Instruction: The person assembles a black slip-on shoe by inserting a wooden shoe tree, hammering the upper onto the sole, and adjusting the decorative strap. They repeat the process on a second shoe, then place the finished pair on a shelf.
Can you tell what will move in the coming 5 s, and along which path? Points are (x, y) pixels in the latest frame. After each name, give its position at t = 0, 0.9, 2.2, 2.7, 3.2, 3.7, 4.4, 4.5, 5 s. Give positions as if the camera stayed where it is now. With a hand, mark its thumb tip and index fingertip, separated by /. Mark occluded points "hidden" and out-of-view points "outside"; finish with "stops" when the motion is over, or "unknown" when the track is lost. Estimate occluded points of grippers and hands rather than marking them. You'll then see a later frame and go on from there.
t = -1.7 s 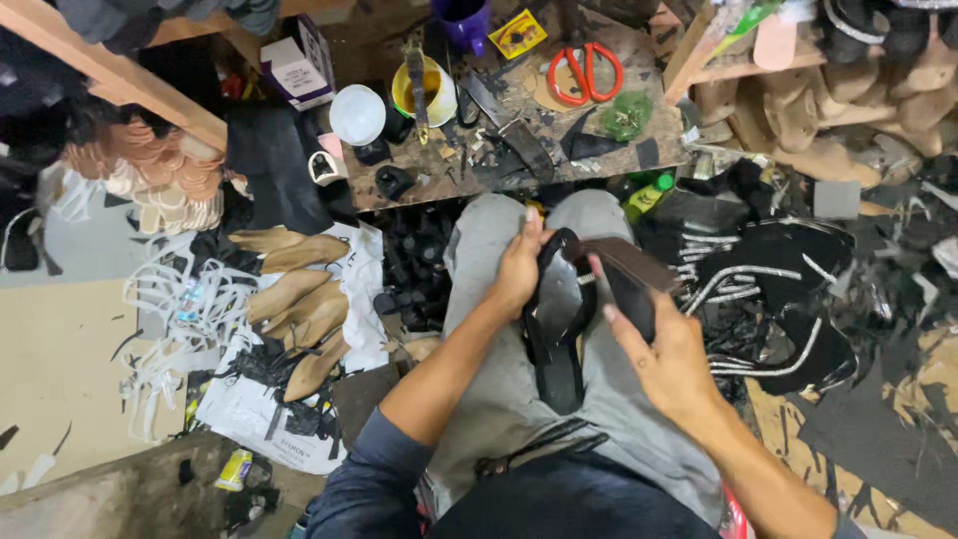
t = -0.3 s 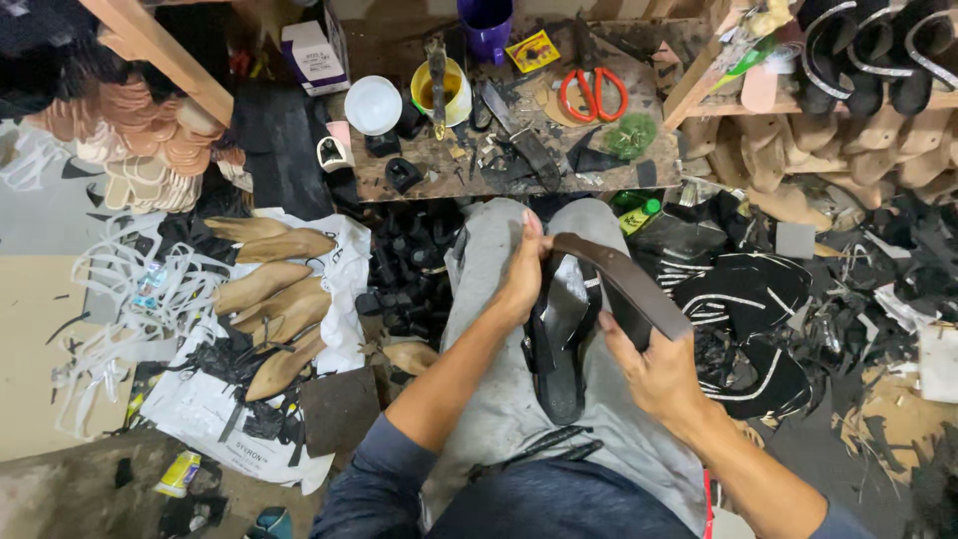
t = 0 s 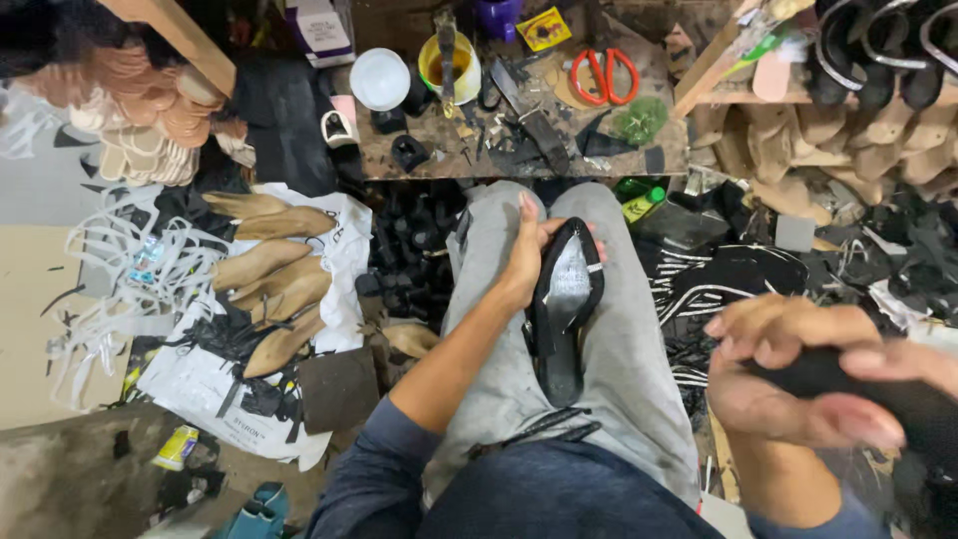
black pointed shoe with rhinestone strap: (564, 307) (601, 258) (500, 175) (531, 208) (451, 170) (420, 202) (502, 203) (499, 190) (483, 165)
wooden shoe last: hidden (669, 315) hidden hidden hidden (465, 203) (549, 287) (547, 270) (493, 225)
cobbler's hammer with curved head and black handle: (838, 389) hidden (621, 436) stops
dark metal pincers: hidden hidden (522, 331) (578, 302) (578, 139) (568, 121) stops
left hand: (518, 202)/(591, 232) (544, 134)/(614, 136) (483, 149)/(488, 158) (522, 219)/(539, 182) (417, 135)/(428, 126) (346, 178)/(385, 147) (415, 191)/(538, 167) (416, 188)/(540, 160) (423, 181)/(513, 161)
right hand: (750, 347)/(712, 324) (656, 344)/(621, 279) (524, 341)/(520, 339) (578, 283)/(548, 295) (566, 168)/(576, 173) (562, 177)/(563, 194) (562, 333)/(581, 277) (558, 313)/(577, 260) (593, 286)/(575, 277)

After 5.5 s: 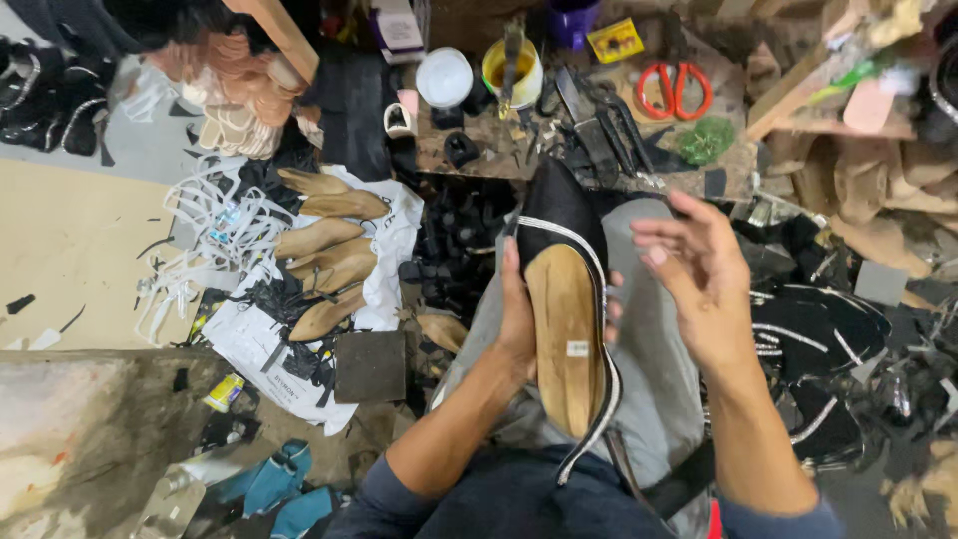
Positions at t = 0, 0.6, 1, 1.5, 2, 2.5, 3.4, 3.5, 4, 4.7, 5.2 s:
black pointed shoe with rhinestone strap: (564, 247) (605, 361) (597, 366) (573, 414) (569, 429) (573, 426) (585, 355) (586, 354) (604, 345) (636, 340) (633, 251)
wooden shoe last: (564, 332) (576, 417) (575, 418) (546, 417) (538, 432) (539, 430) (608, 423) (610, 422) (625, 423) (658, 415) (629, 333)
left hand: (497, 238)/(610, 266) (532, 527)/(530, 492) (504, 510)/(508, 498) (446, 489)/(455, 503) (462, 533)/outside (444, 515)/(444, 525) (588, 455)/(570, 437) (585, 444)/(575, 433) (573, 404)/(575, 399) (613, 392)/(591, 336) (600, 289)/(627, 211)
right hand: (650, 247)/(669, 195) (596, 314)/(594, 292) (590, 313)/(582, 300) (547, 355)/(553, 345) (524, 420)/(521, 389) (527, 416)/(526, 385) (608, 441)/(627, 390) (609, 445)/(622, 393) (624, 451)/(644, 387) (686, 409)/(622, 385) (683, 529)/(676, 458)

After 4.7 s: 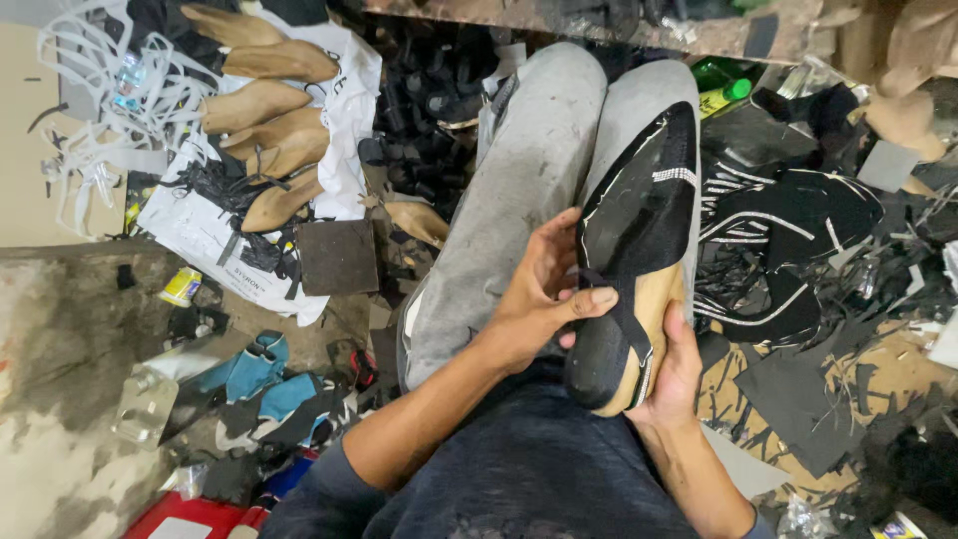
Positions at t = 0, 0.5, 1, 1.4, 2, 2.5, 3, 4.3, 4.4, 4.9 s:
black pointed shoe with rhinestone strap: (635, 240) (647, 127) (632, 113) (612, 115) (645, 104) (647, 103) (614, 273) (572, 249) (564, 224) (465, 112)
wooden shoe last: (650, 322) (626, 229) (605, 147) (601, 147) (610, 143) (619, 138) (600, 349) (583, 325) (576, 310) (461, 92)
cobbler's hammer with curved head and black handle: (625, 410) (625, 410) (732, 221) (735, 177) (686, 165) (623, 378) hidden (616, 398) stops
left hand: (604, 301)/(582, 234) (599, 178)/(646, 69) (607, 129)/(631, 89) (610, 129)/(630, 73) (579, 160)/(598, 77) (590, 159)/(602, 53) (564, 348)/(561, 303) (542, 287)/(542, 285) (532, 274)/(534, 270) (441, 100)/(474, 67)
right hand: (679, 314)/(611, 286) (653, 415)/(656, 354) (673, 256)/(693, 245) (666, 184)/(706, 130) (653, 183)/(668, 173) (671, 306)/(677, 302) (637, 197)/(651, 177) (567, 187)/(589, 181) (550, 162)/(570, 154) (552, 159)/(553, 116)

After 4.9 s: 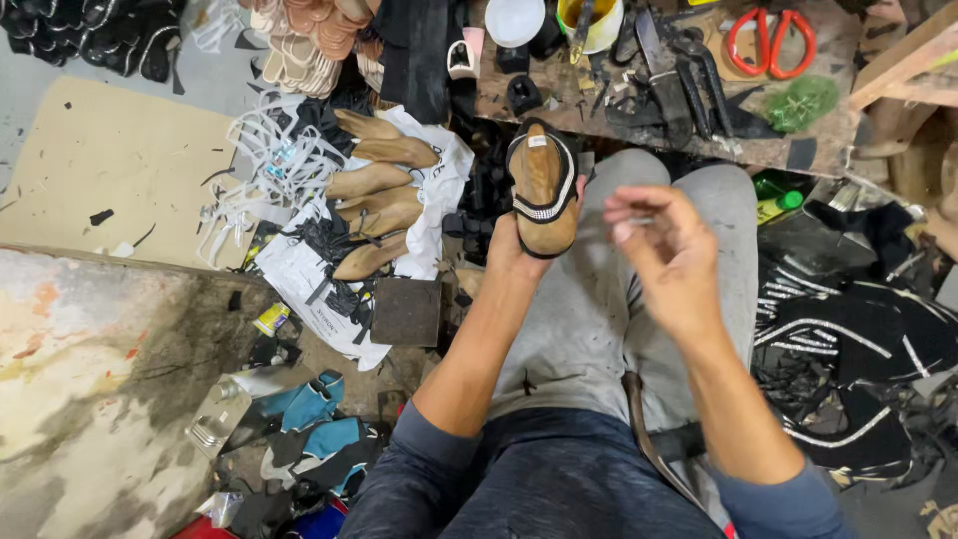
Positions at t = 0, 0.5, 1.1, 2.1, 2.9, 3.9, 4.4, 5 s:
black pointed shoe with rhinestone strap: (543, 198) (557, 156) (652, 339) (654, 357) (690, 212) (674, 208) stops
wooden shoe last: (542, 183) (590, 233) (647, 401) (658, 404) hidden hidden hidden hidden
cobbler's hammer with curved head and black handle: (656, 446) (656, 446) (656, 446) (656, 446) (736, 368) (722, 253) (799, 289) (756, 252)
left hand: (525, 187)/(555, 165) (548, 219)/(552, 220) (615, 362)/(619, 353) (635, 387)/(639, 339) (665, 224)/(685, 179) (667, 219)/(685, 184) (662, 226)/(694, 173) (646, 238)/(691, 168)
right hand: (615, 228)/(618, 196) (641, 199)/(658, 157) (692, 271)/(679, 246) (708, 288)/(688, 260) (703, 391)/(717, 363) (700, 288)/(709, 286) (716, 303)/(729, 292) (713, 273)/(706, 277)

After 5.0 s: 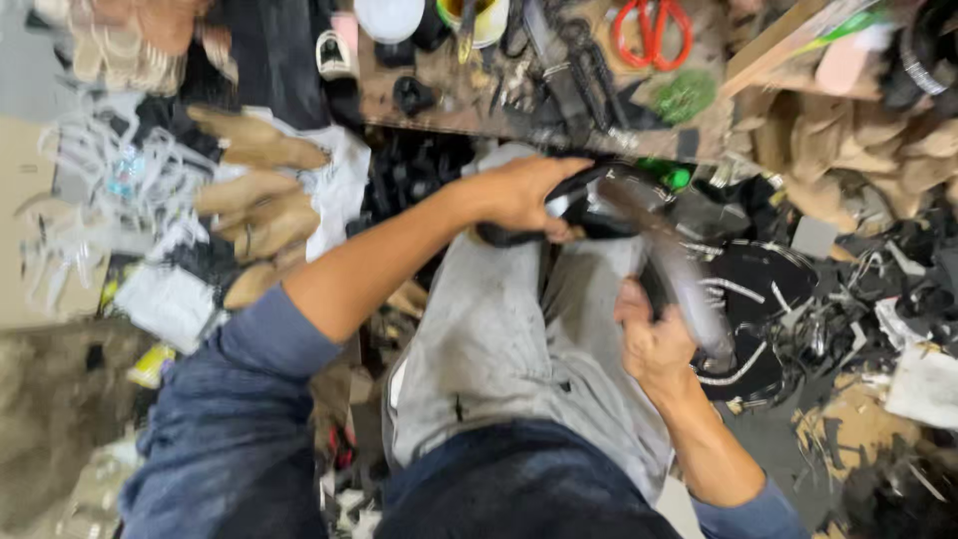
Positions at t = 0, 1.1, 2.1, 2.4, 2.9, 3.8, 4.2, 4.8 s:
black pointed shoe with rhinestone strap: (584, 207) (585, 195) (503, 188) (543, 289) (464, 207) (475, 167) (550, 155) (530, 133)
wooden shoe last: hidden hidden (557, 271) (589, 336) (555, 267) (525, 365) stops
cobbler's hammer with curved head and black handle: (671, 273) (646, 263) hidden hidden hidden hidden (584, 454) (584, 454)
left hand: (559, 239)/(593, 164) (565, 242)/(594, 166) (439, 205)/(537, 162) (501, 360)/(569, 212) (389, 215)/(475, 157) (334, 115)/(491, 51) (515, 242)/(561, 207) (535, 233)/(523, 163)
right hand: (628, 280)/(621, 282) (623, 286)/(631, 268) (616, 329)/(589, 300) (593, 335)/(586, 327) (573, 317)/(613, 275) (558, 334)/(561, 270) (568, 304)/(544, 263) (568, 295)/(601, 239)

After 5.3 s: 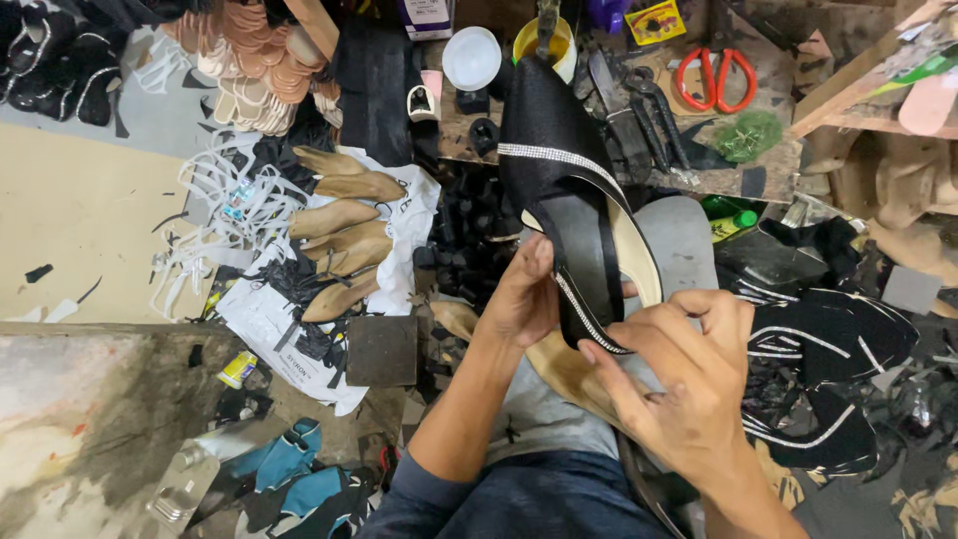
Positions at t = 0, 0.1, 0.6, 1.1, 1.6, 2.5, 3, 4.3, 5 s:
black pointed shoe with rhinestone strap: (569, 202) (563, 202) (524, 189) (510, 184) (532, 188) (652, 181) (661, 131) outside outside
wooden shoe last: (576, 377) (576, 377) (576, 377) (576, 377) (576, 377) (576, 377) (576, 377) (639, 289) (661, 269)
left hand: (540, 256)/(579, 229) (537, 256)/(588, 239) (495, 216)/(549, 199) (478, 202)/(522, 186) (504, 215)/(549, 199) (572, 169)/(655, 164) (557, 161)/(600, 148) (477, 236)/(494, 218) (558, 259)/(570, 241)
right hand: (587, 351)/(613, 338) (580, 356)/(605, 343) (635, 310)/(653, 273) (603, 326)/(599, 313) (608, 319)/(606, 296) (625, 305)/(627, 286) (661, 263)/(668, 235) (620, 331)/(596, 259) outside

